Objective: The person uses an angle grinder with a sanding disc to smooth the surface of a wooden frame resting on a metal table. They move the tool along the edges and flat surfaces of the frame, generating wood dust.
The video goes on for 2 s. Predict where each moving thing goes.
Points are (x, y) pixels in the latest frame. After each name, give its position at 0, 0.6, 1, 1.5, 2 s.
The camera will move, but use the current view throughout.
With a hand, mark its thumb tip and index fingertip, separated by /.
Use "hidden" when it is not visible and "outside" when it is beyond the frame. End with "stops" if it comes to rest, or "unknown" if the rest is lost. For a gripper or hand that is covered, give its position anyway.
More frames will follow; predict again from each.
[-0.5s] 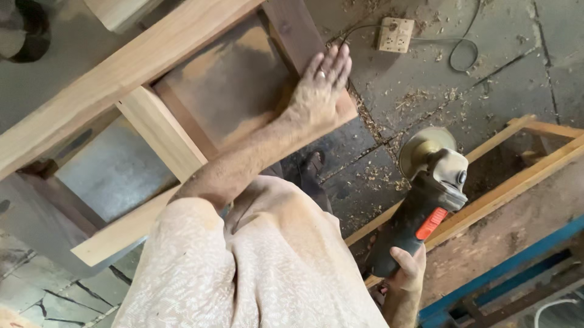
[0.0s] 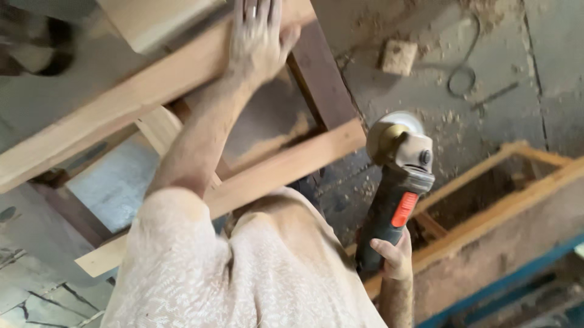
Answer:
angle grinder with red switch: (394, 193) (341, 159) (266, 182) (169, 206) (123, 227)
left hand: (298, 30)/outside (287, 209)/(253, 191) (254, 223)/(252, 176) (166, 223)/(173, 189) (103, 246)/(107, 215)
right hand: (374, 243)/(374, 215) (335, 206)/(330, 187) (273, 220)/(269, 197) (199, 233)/(193, 209) (159, 242)/(161, 222)

